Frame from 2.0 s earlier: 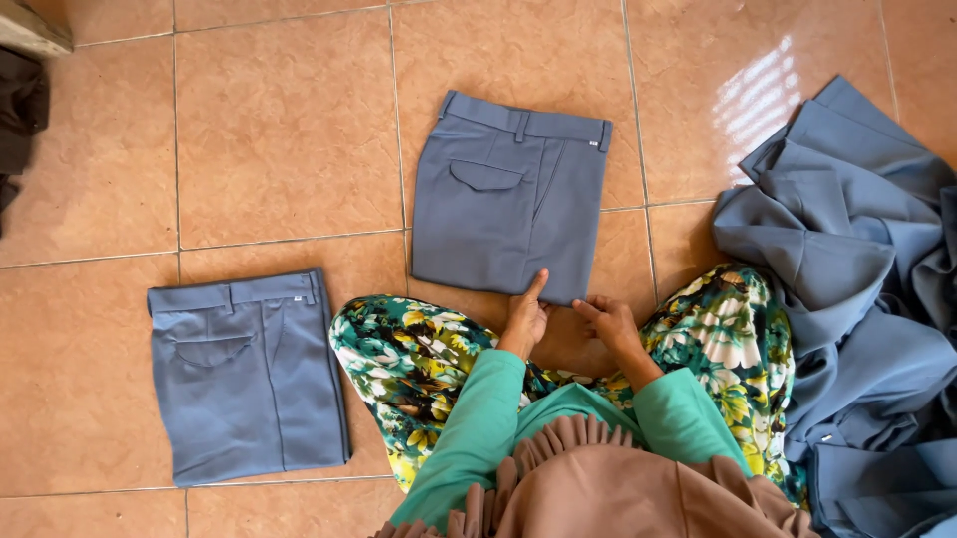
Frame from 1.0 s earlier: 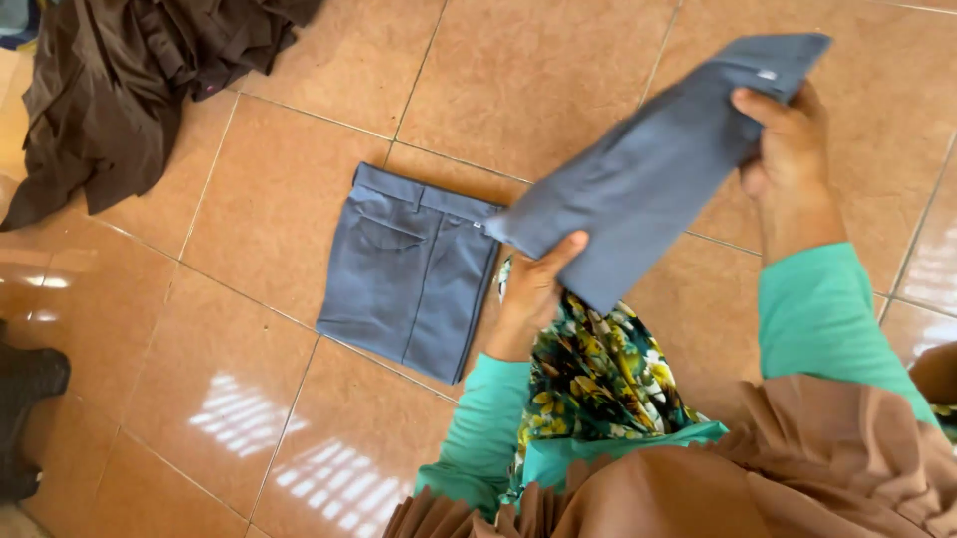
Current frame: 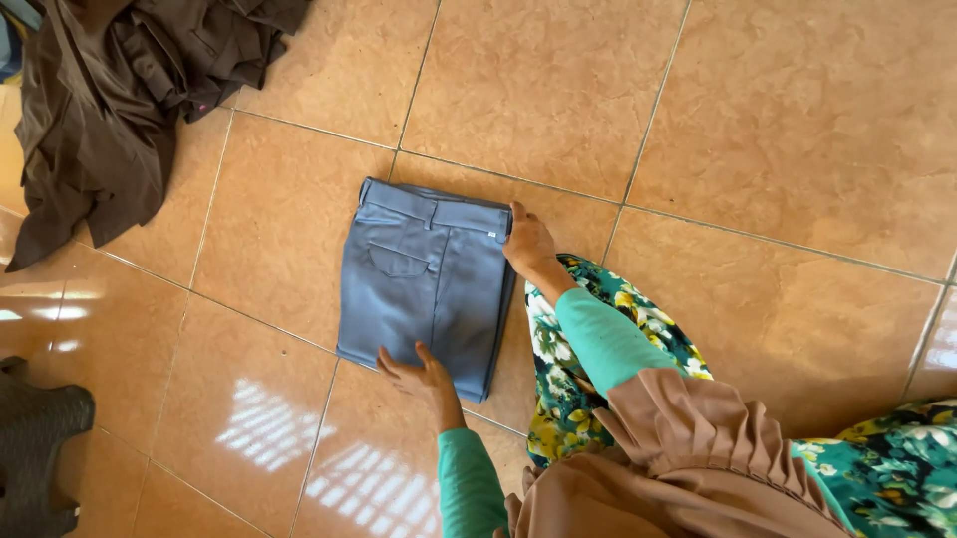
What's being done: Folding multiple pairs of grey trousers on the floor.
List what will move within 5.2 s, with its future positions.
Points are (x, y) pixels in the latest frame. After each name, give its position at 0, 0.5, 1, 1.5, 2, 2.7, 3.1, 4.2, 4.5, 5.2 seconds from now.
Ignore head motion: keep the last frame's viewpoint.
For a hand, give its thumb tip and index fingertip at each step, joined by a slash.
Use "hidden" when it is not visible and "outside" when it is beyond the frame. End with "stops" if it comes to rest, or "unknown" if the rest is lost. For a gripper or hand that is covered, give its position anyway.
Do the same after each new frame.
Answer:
grey trousers: hidden hidden hidden outside outside outside outside outside outside (865, 248)
left hand: (424, 341)/(386, 345) (501, 236)/(472, 213) (669, 196)/(649, 160) outside outside outside outside (715, 199)/(684, 193) (751, 216)/(685, 218) (635, 202)/(604, 218)
right hand: (509, 236)/(514, 205) (519, 245)/(512, 201) (690, 218)/(716, 173) outside outside outside outside (775, 273)/(787, 252) (777, 297)/(799, 262) (765, 277)/(759, 259)

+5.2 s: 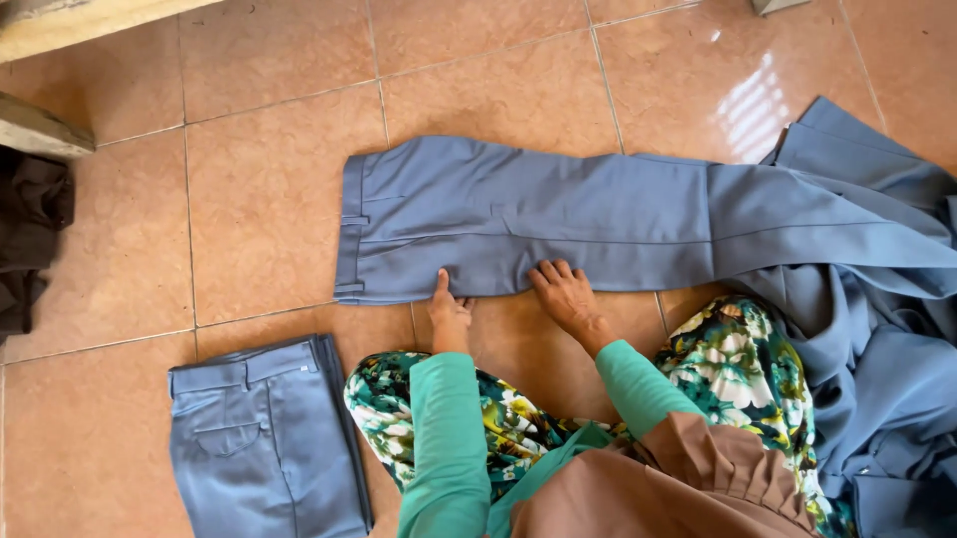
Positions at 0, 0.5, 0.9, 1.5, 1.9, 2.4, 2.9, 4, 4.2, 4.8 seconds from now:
grey trousers: (628, 224) (549, 237) (525, 238) (426, 266) (421, 261) (406, 265) (416, 251) (441, 274) (440, 269) (517, 269)
left hand: (436, 266)/(425, 288) (371, 283)/(383, 300) (410, 272)/(413, 298) (425, 264)/(406, 248) (577, 307)/(559, 258) (522, 261)/(513, 260) (619, 222)/(594, 205) (495, 192)/(489, 191) (489, 187)/(484, 188) (570, 184)/(566, 180)
right hand: (543, 283)/(532, 271) (552, 280)/(539, 271) (568, 277)/(556, 268) (645, 263)/(673, 239) (637, 254)/(651, 244) (595, 279)/(604, 254) (641, 240)/(644, 240) (665, 251)/(677, 243) (663, 251)/(673, 243) (799, 222)/(791, 192)

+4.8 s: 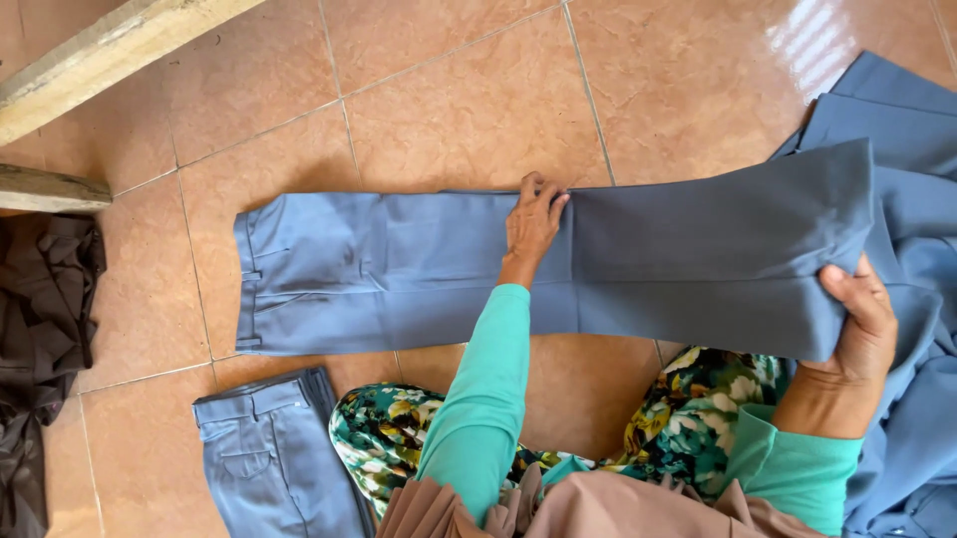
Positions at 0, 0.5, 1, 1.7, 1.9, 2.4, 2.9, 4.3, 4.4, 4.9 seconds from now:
grey trousers: (538, 269) (598, 269) (492, 276) (474, 279) (468, 293) (504, 276) (520, 272) (473, 306) (445, 324) (503, 274)
left hand: (564, 198)/(559, 192) (629, 285)/(627, 272) (449, 287)/(482, 274) (476, 305)/(465, 283) (487, 303)/(474, 281) (532, 298)/(540, 280) (428, 298)/(458, 278) (438, 341)/(443, 324) (425, 344)/(428, 324) (551, 314)/(559, 346)
right hand: (829, 279)/(828, 229) (880, 291)/(865, 250) (536, 320)/(533, 267) (645, 295)/(675, 279) (620, 305)/(630, 283) (696, 305)/(704, 286) (469, 309)/(482, 267) (559, 344)/(544, 307) (549, 349)/(533, 322) (562, 324)/(583, 305)

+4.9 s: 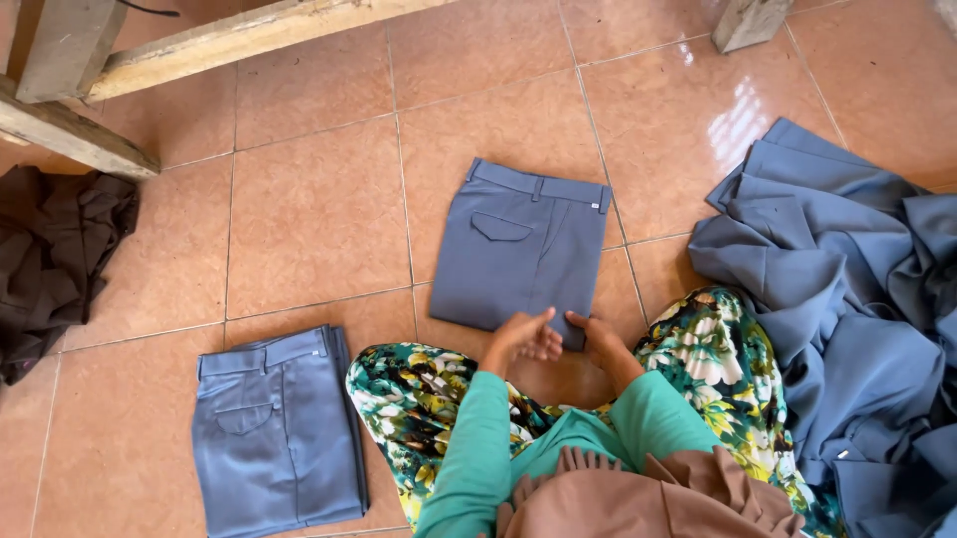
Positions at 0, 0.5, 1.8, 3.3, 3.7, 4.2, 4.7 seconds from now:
grey trousers: (520, 254) (512, 262) (268, 420) (384, 325) stops
left hand: (550, 301)/(552, 334) (529, 313)/(508, 318) (338, 487)/(313, 499) (410, 292)/(378, 282) (474, 271)/(444, 253) (667, 254)/(649, 220) outside
right hand: (560, 307)/(573, 304) (559, 294)/(576, 295) (352, 348)/(365, 327) (445, 301)/(429, 264) (497, 282)/(493, 244) (680, 260)/(710, 224) outside

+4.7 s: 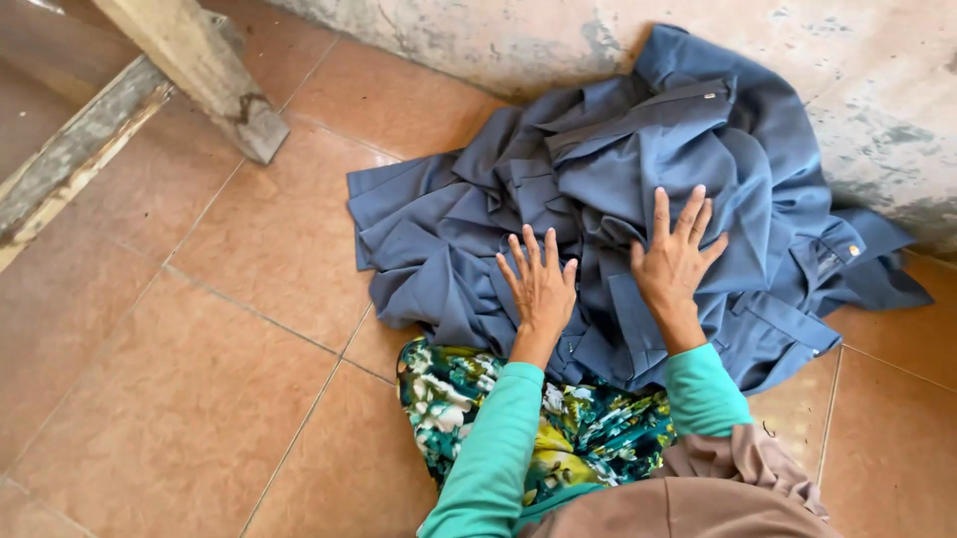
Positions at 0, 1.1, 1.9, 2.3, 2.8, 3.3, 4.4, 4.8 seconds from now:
grey trousers: (688, 172) (650, 226) (591, 269) (579, 266) (575, 292) (549, 307) (399, 383) (375, 411)
left hand: (573, 263)/(547, 232) (525, 285)/(471, 245) (364, 307)/(353, 312) (345, 304)/(344, 296) (328, 341)/(325, 351) (315, 367)/(327, 370) outside outside
right hand: (631, 246)/(650, 193) (575, 227)/(583, 219) (497, 250)/(517, 223) (460, 178)/(467, 175) (399, 246)/(404, 241) (389, 388)/(373, 387) (336, 499)/(339, 501) (312, 537)/(321, 534)

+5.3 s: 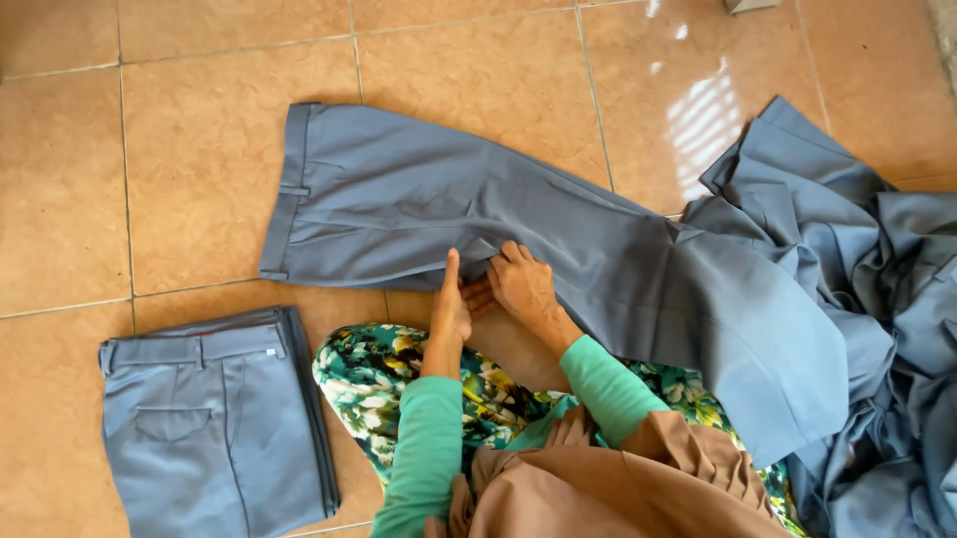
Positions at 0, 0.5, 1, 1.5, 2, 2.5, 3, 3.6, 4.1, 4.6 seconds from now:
grey trousers: (576, 247) (569, 244) (390, 217) (388, 209) (368, 184) (330, 138) (379, 209) (377, 208) (374, 212) (384, 217)
left hand: (452, 247)/(469, 275) (401, 227)/(425, 241) (239, 252)/(251, 274) (418, 226)/(437, 232) (299, 198)/(340, 198) (257, 138)/(287, 136) (366, 259)/(313, 271) (431, 286)/(439, 254) (419, 277)/(425, 265) (423, 286)/(423, 252)
right hand: (495, 266)/(502, 272) (513, 283)/(515, 287) (523, 292)/(522, 296) (516, 266)/(521, 271) (558, 229)/(554, 216) (628, 145)/(606, 135) (628, 268)/(616, 257) (602, 262)/(610, 259) (606, 261)/(621, 257) (586, 265)/(604, 253)

